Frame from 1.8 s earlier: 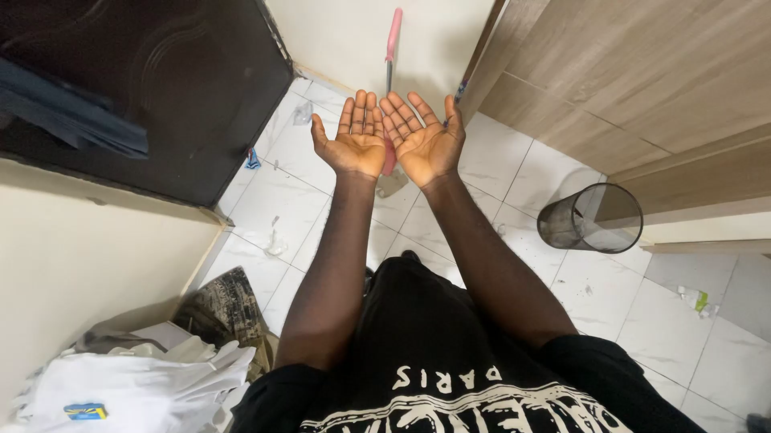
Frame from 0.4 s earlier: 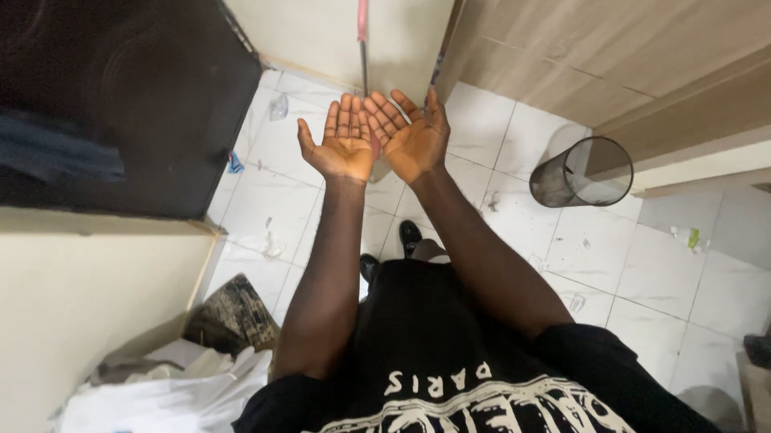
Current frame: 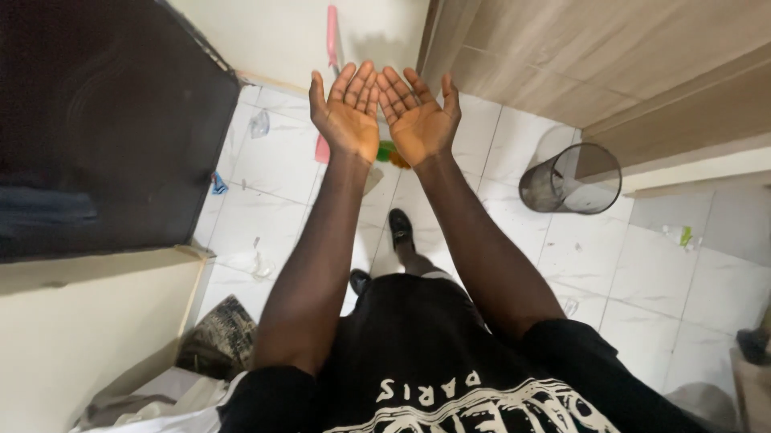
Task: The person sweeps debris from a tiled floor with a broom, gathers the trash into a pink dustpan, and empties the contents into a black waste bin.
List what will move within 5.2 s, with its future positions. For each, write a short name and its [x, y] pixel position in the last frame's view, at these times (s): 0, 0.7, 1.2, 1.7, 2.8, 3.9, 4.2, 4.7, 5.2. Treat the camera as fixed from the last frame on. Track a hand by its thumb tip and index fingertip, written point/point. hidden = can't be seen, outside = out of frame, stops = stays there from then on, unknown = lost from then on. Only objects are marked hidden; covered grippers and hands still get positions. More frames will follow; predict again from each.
green broom with wooden handle: [420, 67] [420, 67] [403, 84] [388, 152] [357, 253] [365, 250] [356, 277] [332, 279] [346, 316]
left hand: [313, 76]/[353, 66] outside outside [413, 118]/[414, 141] [350, 270]/[361, 301] [374, 295]/[386, 325] [358, 345]/[377, 372] [337, 380]/[359, 403] outside
right hand: [449, 75]/[406, 71] outside outside [387, 153]/[377, 139] [346, 279]/[350, 270] [346, 274]/[344, 267] [356, 321]/[355, 311] [320, 330]/[328, 319] [334, 369]/[339, 360]

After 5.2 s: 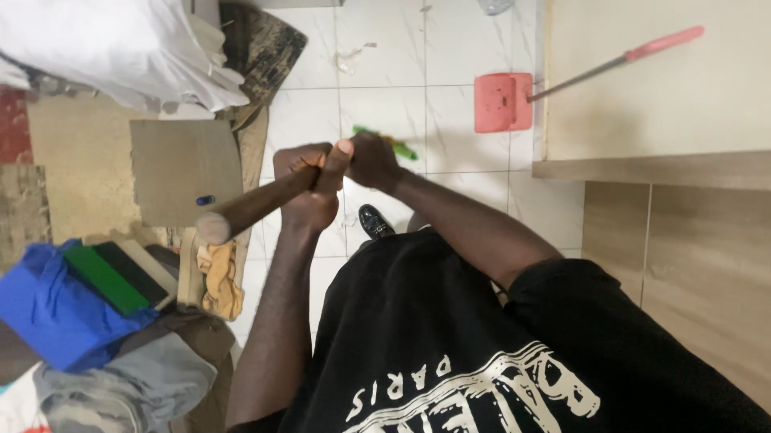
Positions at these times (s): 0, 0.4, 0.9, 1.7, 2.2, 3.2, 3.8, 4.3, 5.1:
green broom with wooden handle: [343, 159] [395, 64] outside outside outside outside [483, 2] [448, 62] [439, 206]
blue wrapper: outside outside outside outside outside outside outside [412, 62] [412, 62]
left hand: [346, 144]/[341, 184] [417, 54]/[412, 97] outside outside outside outside outside [504, 30]/[493, 79] [487, 223]/[485, 260]
right hand: [339, 156]/[347, 159] [376, 65]/[392, 69] outside [429, 35]/[428, 29] outside outside [442, 39]/[460, 40] [416, 72]/[425, 76] [407, 185]/[414, 189]

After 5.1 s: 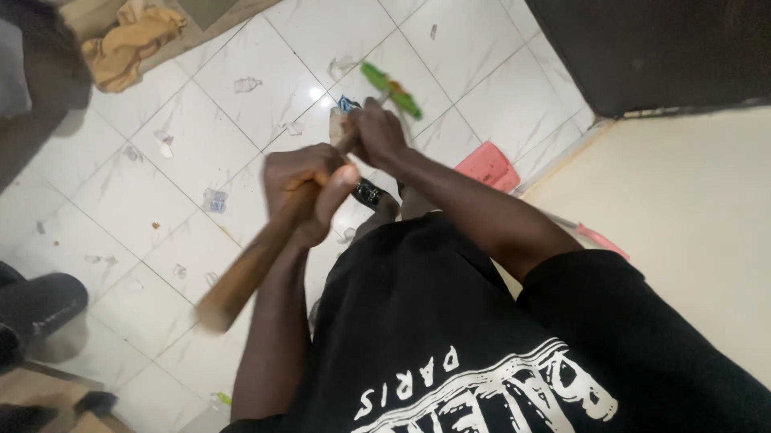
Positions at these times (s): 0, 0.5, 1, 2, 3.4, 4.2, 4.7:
green broom with wooden handle: [347, 144] [307, 183] [288, 176] [317, 136] [298, 88] [230, 200] [260, 200]
blue wrapper: [347, 105] [316, 110] [279, 140] stops
crumpled clear bluish plastic wrapper: [618, 83] [618, 83] [618, 83] [618, 83] [618, 83] [176, 159] [145, 221]
crumpled white scrap: [342, 67] [342, 67] [342, 67] [342, 67] [342, 67] [181, 138] [125, 194]
beige cardboard scrap: [337, 124] [312, 134] [284, 164] stops
left hand: [353, 165]/[321, 199] [291, 204]/[266, 240] [258, 214]/[238, 248] [284, 170]/[290, 207] [253, 84]/[266, 136] [192, 239]/[181, 275] [206, 249]/[217, 278]
right hand: [349, 117]/[351, 128] [310, 171]/[326, 174] [298, 166]/[304, 166] [320, 110]/[334, 113] [305, 92]/[317, 96] [247, 186]/[265, 185] [286, 173]/[299, 167]

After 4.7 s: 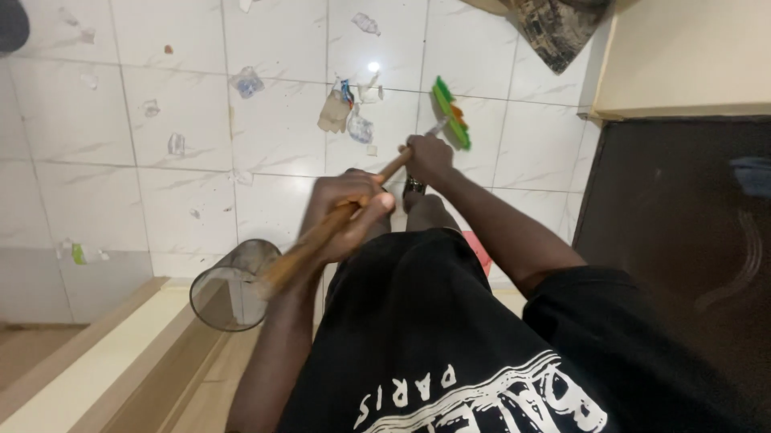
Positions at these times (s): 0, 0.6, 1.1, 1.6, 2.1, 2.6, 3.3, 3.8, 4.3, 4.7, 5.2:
green broom with wooden handle: [395, 166] [312, 174] [334, 185] [283, 185] [394, 94] [437, 23] outside [355, 7] [258, 68] [264, 108] [200, 137]
blue wrapper: [347, 91] [285, 85] [304, 90] stops
crumpled clear bluish plastic wrapper: [359, 126] [305, 126] [327, 127] [327, 127] [327, 127] [327, 127] [327, 127] [327, 127] [327, 127] [327, 127] [276, 91]
crumpled white scrap: [370, 91] [295, 75] [316, 69] [316, 69] [316, 69] [316, 69] [316, 69] [316, 69] hidden hidden hidden
beige cardboard scrap: [334, 112] [286, 115] [301, 116] stops
left hand: [390, 198]/[368, 225] [323, 229]/[276, 260] [305, 226]/[279, 257] [239, 259]/[217, 292] [352, 97]/[364, 116] outside outside outside [178, 53]/[185, 53] [183, 107]/[180, 96] [93, 185]/[105, 179]
right hand: [399, 149]/[409, 152] [311, 159]/[322, 164] [343, 172]/[353, 176] [303, 161]/[311, 162] [412, 84]/[416, 85] [439, 37]/[450, 42] [346, 3]/[358, 19] [368, 25]/[373, 24] [286, 75]/[294, 72] [297, 117]/[301, 108] [235, 131]/[251, 126]

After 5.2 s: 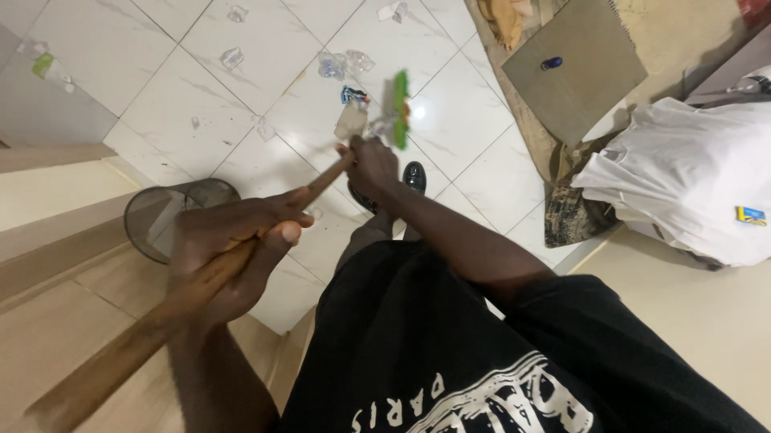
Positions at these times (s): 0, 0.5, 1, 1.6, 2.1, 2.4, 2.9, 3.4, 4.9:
green broom with wooden handle: [337, 168] [312, 189] [349, 153] [279, 167] [330, 53] [304, 26] [324, 160] [315, 240] [319, 238]
crumpled clear bluish plastic wrapper: [378, 127] [337, 148] [367, 152] stops
beige cardboard scrap: [351, 121] [351, 121] [351, 121] [297, 116] [350, 119] stops
left hand: [301, 224]/[304, 216] [271, 230]/[274, 223] [298, 198]/[309, 196] [212, 216]/[229, 218] [208, 111]/[229, 84] [236, 87]/[270, 76] [321, 165]/[323, 162] [315, 236]/[315, 234] [323, 231]/[322, 222]
right hand: [340, 150]/[352, 154] [323, 168]/[333, 171] [368, 133]/[378, 133] [302, 147]/[311, 147] [307, 72]/[328, 75] [281, 45]/[303, 52] [311, 174]/[321, 170] [326, 248]/[320, 251] [323, 255]/[323, 249]

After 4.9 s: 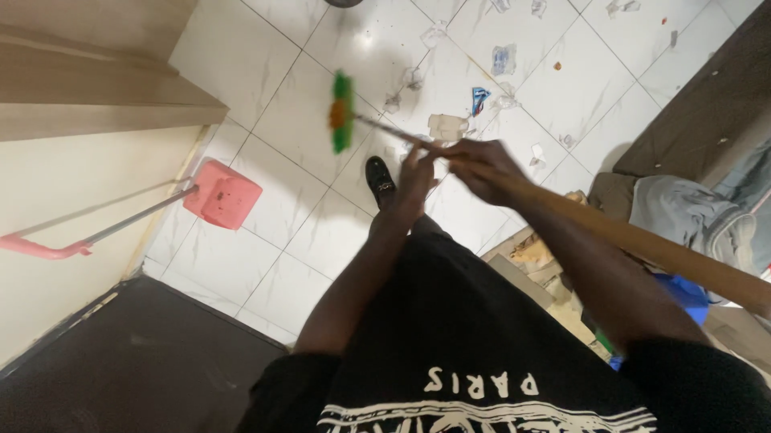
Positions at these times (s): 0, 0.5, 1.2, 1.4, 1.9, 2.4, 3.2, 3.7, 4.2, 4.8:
green broom with wooden handle: [436, 149] [504, 125] [515, 127] [523, 126] [494, 149] [475, 111] [521, 88] [540, 98] outside [523, 41]
blue wrapper: [479, 100] [479, 100] [479, 100] [479, 100] [479, 100] [479, 100] [479, 100] [479, 100] outside outside
crumpled clear bluish plastic wrapper: [406, 154] [406, 154] [454, 120] [470, 116] [449, 106] stops
beige cardboard scrap: [447, 126] [447, 126] [447, 126] [486, 122] [474, 117] [474, 117] [474, 117] [474, 117] [716, 1] outside
left hand: [437, 149]/[425, 140] [503, 140]/[487, 106] [513, 151]/[505, 114] [519, 147]/[515, 112] [494, 160]/[491, 131] [485, 137]/[483, 103] [569, 36]/[560, 42] [634, 25]/[605, 46] outside outside
right hand: [447, 165]/[441, 161] [527, 140]/[521, 134] [519, 147]/[515, 138] [527, 148]/[525, 140] [497, 161]/[503, 163] [468, 123]/[466, 118] [491, 110]/[497, 112] [502, 125]/[505, 136] [563, 12]/[549, 35] [473, 95]/[474, 103]

